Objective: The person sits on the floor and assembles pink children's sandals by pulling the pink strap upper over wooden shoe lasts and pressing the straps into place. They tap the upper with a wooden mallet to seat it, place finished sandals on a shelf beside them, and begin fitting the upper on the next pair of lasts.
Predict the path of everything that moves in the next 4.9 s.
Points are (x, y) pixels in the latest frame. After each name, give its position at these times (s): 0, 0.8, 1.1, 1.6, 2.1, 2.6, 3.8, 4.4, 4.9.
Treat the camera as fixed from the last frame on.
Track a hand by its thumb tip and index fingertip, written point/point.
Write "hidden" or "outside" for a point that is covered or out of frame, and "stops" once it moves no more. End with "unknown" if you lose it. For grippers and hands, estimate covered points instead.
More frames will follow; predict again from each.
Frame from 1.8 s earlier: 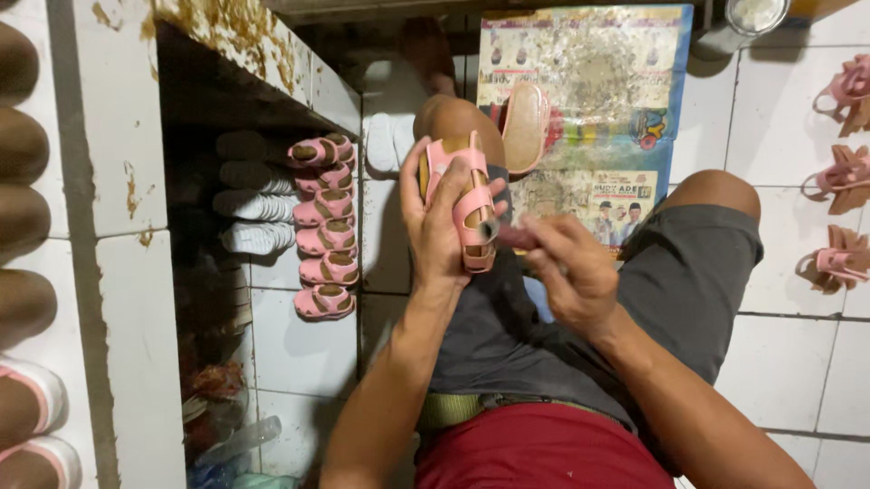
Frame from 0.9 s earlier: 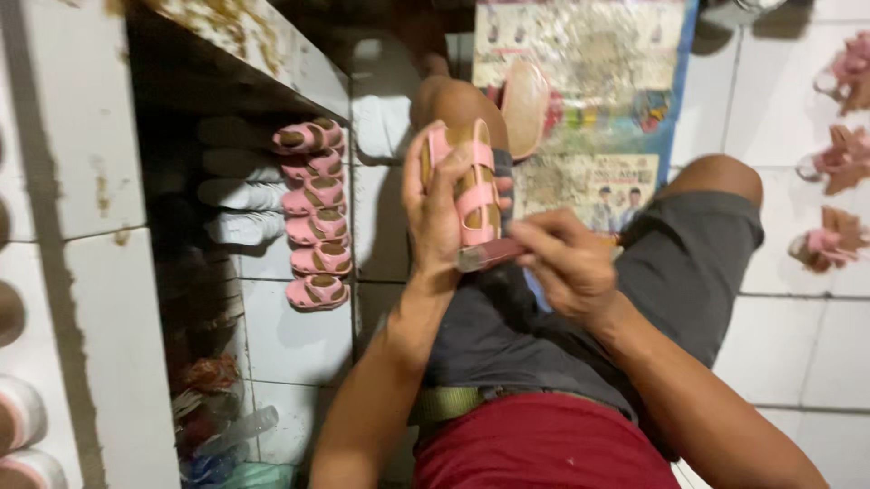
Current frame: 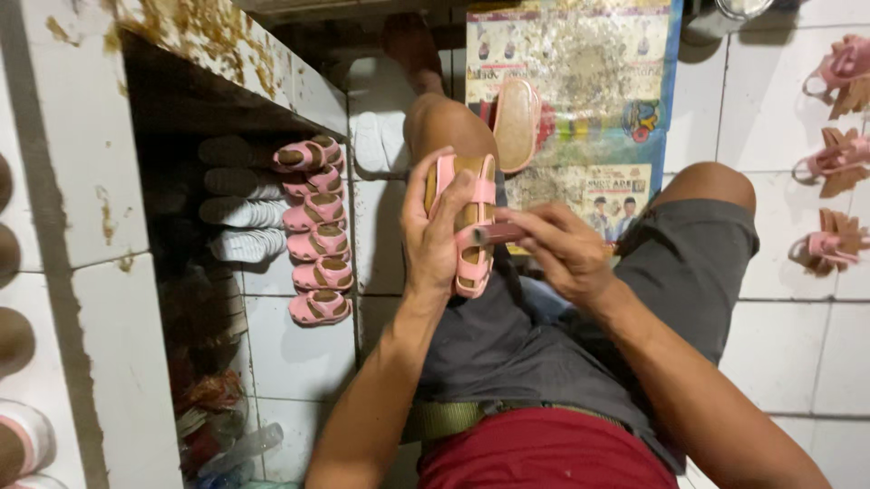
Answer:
pink sandal on a wooden last: (465, 221) (466, 227) (469, 233) (464, 231) (465, 232) (472, 227) (500, 264) (319, 200) (281, 164)
mallet with a dark red handle: (499, 234) (524, 224) (486, 206) (523, 197) (581, 201) (495, 181) (572, 203) (642, 149) (624, 137)
left hand: (462, 177)/(454, 151) (471, 189)/(461, 157) (470, 186)/(462, 154) (462, 191)/(456, 163) (461, 189)/(454, 159) (466, 181)/(460, 163) (455, 199)/(483, 197) (278, 190)/(270, 190) (229, 111)/(211, 130)
right hand: (525, 236)/(514, 207) (543, 231)/(535, 203) (527, 223)/(521, 194) (541, 209)/(534, 179) (583, 208)/(577, 183) (515, 208)/(510, 174) (550, 254)/(546, 253) (553, 162)/(550, 143) (521, 97)/(526, 91)

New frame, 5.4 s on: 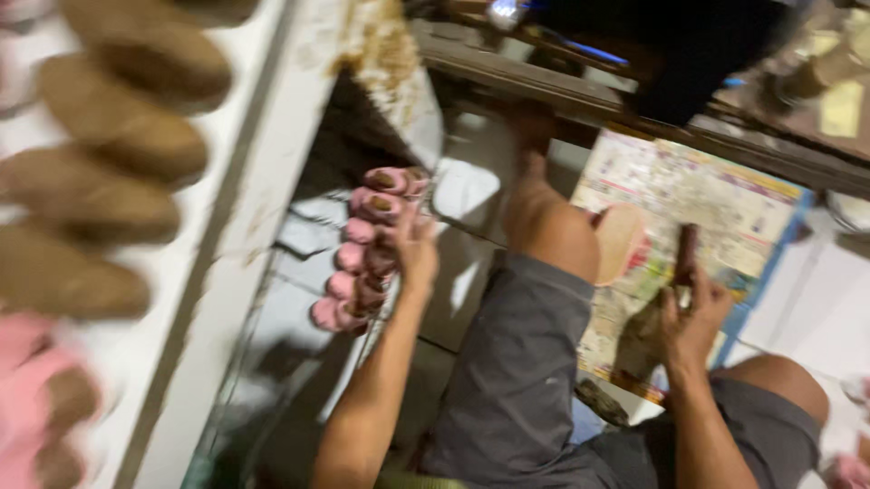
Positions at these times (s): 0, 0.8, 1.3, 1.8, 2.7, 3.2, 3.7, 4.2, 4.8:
mallet with a dark red handle: (687, 258) (694, 273) (693, 287) stops
wooden shoe last: (90, 196) (90, 196) (178, 235) (206, 236) (730, 414) (750, 420) (723, 400) (660, 368) (691, 416)
wooden shoe last: (71, 274) (71, 274) (118, 293) (140, 295) (634, 334) stops
pink-edged sandal sole: (618, 242) (618, 242) (618, 242) (618, 242) (618, 242) (617, 258) (616, 274) (632, 296) (669, 329)
left hand: (436, 199)/(414, 182) (182, 398)/(18, 399) (226, 363)/(113, 337) (164, 439)/(67, 434) (685, 398)/(710, 368) (671, 280)/(662, 247) (657, 306)/(667, 287) outside/(663, 363) outside/(706, 389)
right hand: (657, 261)/(697, 228) (686, 350)/(733, 325) (350, 398)/(322, 315) (197, 363)/(202, 283) (789, 435)/(740, 397) (868, 474)/(785, 403) (790, 450)/(752, 401) (676, 460)/(748, 439) outside

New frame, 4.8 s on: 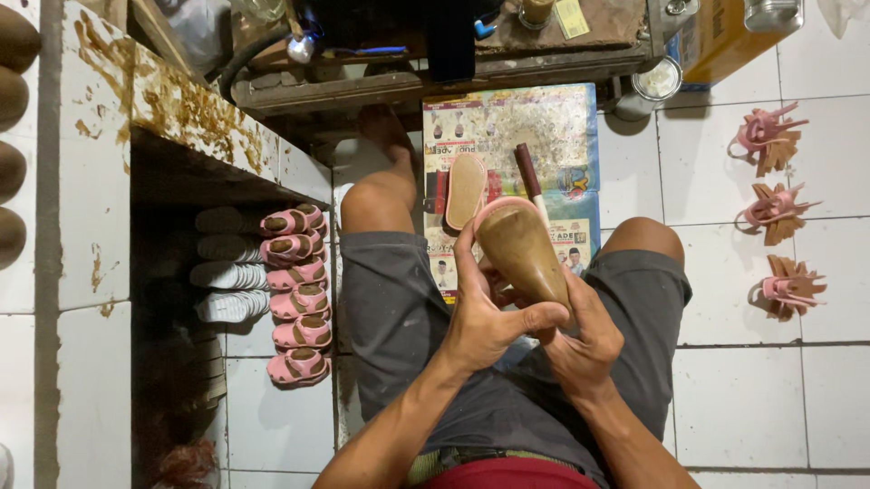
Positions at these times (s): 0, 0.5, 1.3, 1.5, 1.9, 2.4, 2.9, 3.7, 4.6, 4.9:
wooden shoe last: (523, 258) (511, 268) (557, 284) (583, 276) (619, 241) (575, 224) (526, 147) (459, 95) (540, 164) (497, 208)
pink-edged sandal sole: (503, 212) (529, 255) (549, 248) (572, 253) (600, 236) (561, 232) (519, 141) (452, 82) (470, 137) (477, 158)
pink strap upper: (790, 288) (790, 288) (790, 288) (790, 288) (790, 288) (792, 280) (734, 195) (546, 118) (719, 195) (534, 290)
pink strap upper: (794, 284) (794, 284) (794, 284) (794, 284) (794, 284) (802, 273) (745, 152) (515, 100) (532, 128) (532, 128)
left hand: (554, 316)/(486, 216) (531, 316)/(491, 220) (581, 334)/(529, 236) (604, 319)/(545, 221) (637, 231)/(582, 163) (576, 167)/(527, 123) (542, 150)/(511, 92) (488, 130)/(456, 61) (557, 210)/(565, 114) (520, 251)/(469, 154)
right hand: (531, 306)/(565, 266) (585, 286)/(545, 252) (598, 332)/(597, 293) (586, 343)/(622, 303) (830, 254)/(854, 247) (790, 216)/(799, 212) (767, 186)/(775, 170) (516, 68)/(517, 55) (748, 183)/(729, 198) (532, 292)/(561, 244)

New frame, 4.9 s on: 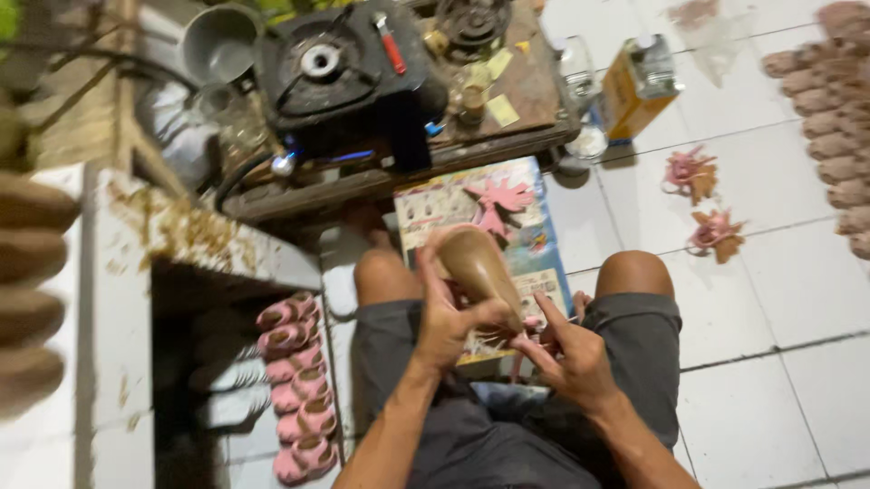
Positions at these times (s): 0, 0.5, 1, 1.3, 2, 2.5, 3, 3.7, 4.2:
wooden shoe last: (478, 276) (523, 307) (487, 287) (443, 280) (462, 328) (488, 341) (501, 424) outside outside
pink-edged sandal sole: (455, 236) (501, 259) (494, 255) hidden hidden hidden hidden hidden hidden
pink strap upper: (527, 340) (577, 318) (542, 325) (563, 302) (470, 297) (497, 331) (504, 405) outside (514, 486)
left hand: (504, 307)/(449, 235) (561, 360)/(492, 260) (511, 315)/(457, 246) (464, 302)/(427, 255) (493, 337)/(489, 314) (505, 378)/(508, 304) (512, 469)/(526, 392) outside/(519, 474) (489, 481)/(487, 445)
right hand: (523, 341)/(538, 295) (537, 354)/(566, 312) (527, 336)/(537, 300) (567, 315)/(568, 315) (493, 354)/(509, 333) (527, 354)/(567, 297) (514, 403)/(524, 402) (512, 483)/(505, 452) (510, 480)/(505, 458)

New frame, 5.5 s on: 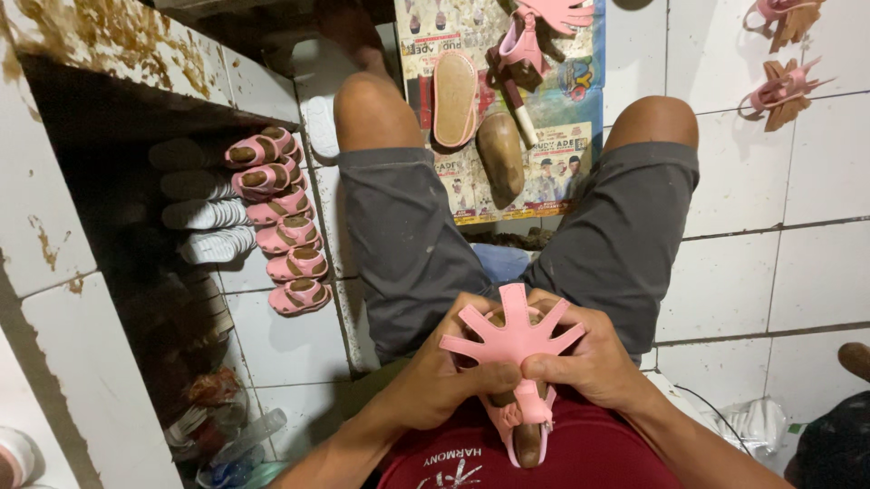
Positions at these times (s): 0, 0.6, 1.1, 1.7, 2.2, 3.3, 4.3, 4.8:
wooden shoe last: (517, 383) (501, 398) (524, 394) (525, 395) (520, 393) (502, 395) (488, 402) (481, 416)
pink-edged sandal sole: hidden hidden hidden hidden hidden hidden (476, 334) (462, 352)
pink strap upper: (515, 345) (489, 365) (524, 361) (522, 354) (517, 351) (494, 363) (470, 372) (467, 391)
left hand: (509, 369)/(501, 325) (494, 388)/(492, 331) (517, 384)/(509, 328) (525, 395)/(512, 334) (512, 380)/(505, 335) (491, 394)/(483, 334) (473, 397)/(475, 326) (469, 425)/(493, 366)
right hand: (529, 365)/(516, 334) (526, 375)/(523, 364) (565, 404)/(550, 299) (534, 376)/(527, 354) (536, 374)/(524, 349) (524, 383)/(516, 350) (527, 365)/(524, 377) (515, 396)/(497, 360)

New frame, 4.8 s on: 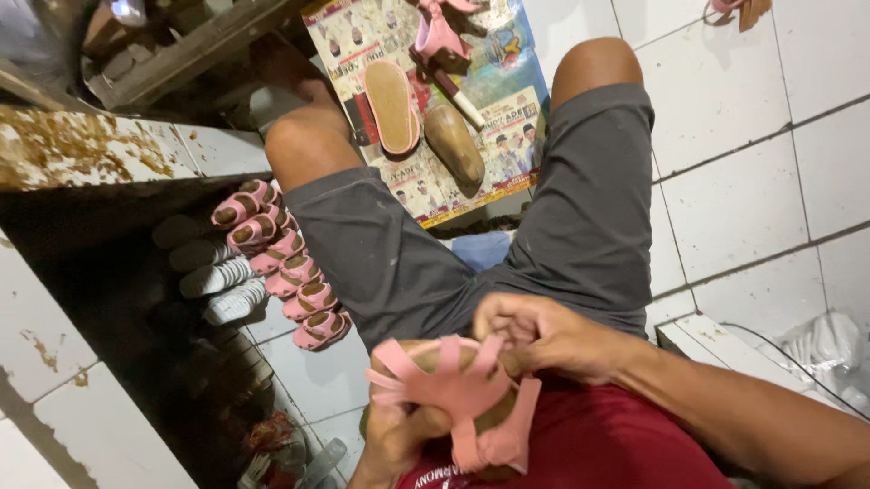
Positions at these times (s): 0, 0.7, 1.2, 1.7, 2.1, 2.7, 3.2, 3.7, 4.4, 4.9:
wooden shoe last: (469, 405) (506, 375) (538, 365) (537, 356) (489, 331) (517, 350) (539, 357) (525, 358) (569, 380) (530, 359)
pink-edged sandal sole: (438, 346) hidden hidden hidden hidden hidden hidden hidden (578, 342) (530, 296)
pink strap upper: (450, 384) (499, 341) (544, 333) (538, 319) (482, 287) (519, 315) (547, 325) (528, 321) (567, 391) (531, 337)
left hand: (443, 419)/(471, 353) (493, 376)/(496, 310) (511, 359)/(499, 341) (485, 328)/(498, 325) (451, 305)/(469, 283) (472, 324)/(485, 317) (489, 332)/(502, 329) (482, 328)/(495, 323) (518, 362)/(536, 335) (493, 372)/(490, 290)
right hand: (503, 377)/(481, 345) (518, 370)/(485, 325) (565, 346)/(525, 298) (553, 321)/(515, 284) (490, 303)/(460, 269) (533, 319)/(517, 275) (567, 329)/(518, 287) (549, 335)/(512, 286) (615, 391)/(574, 334) (551, 364)/(512, 257)

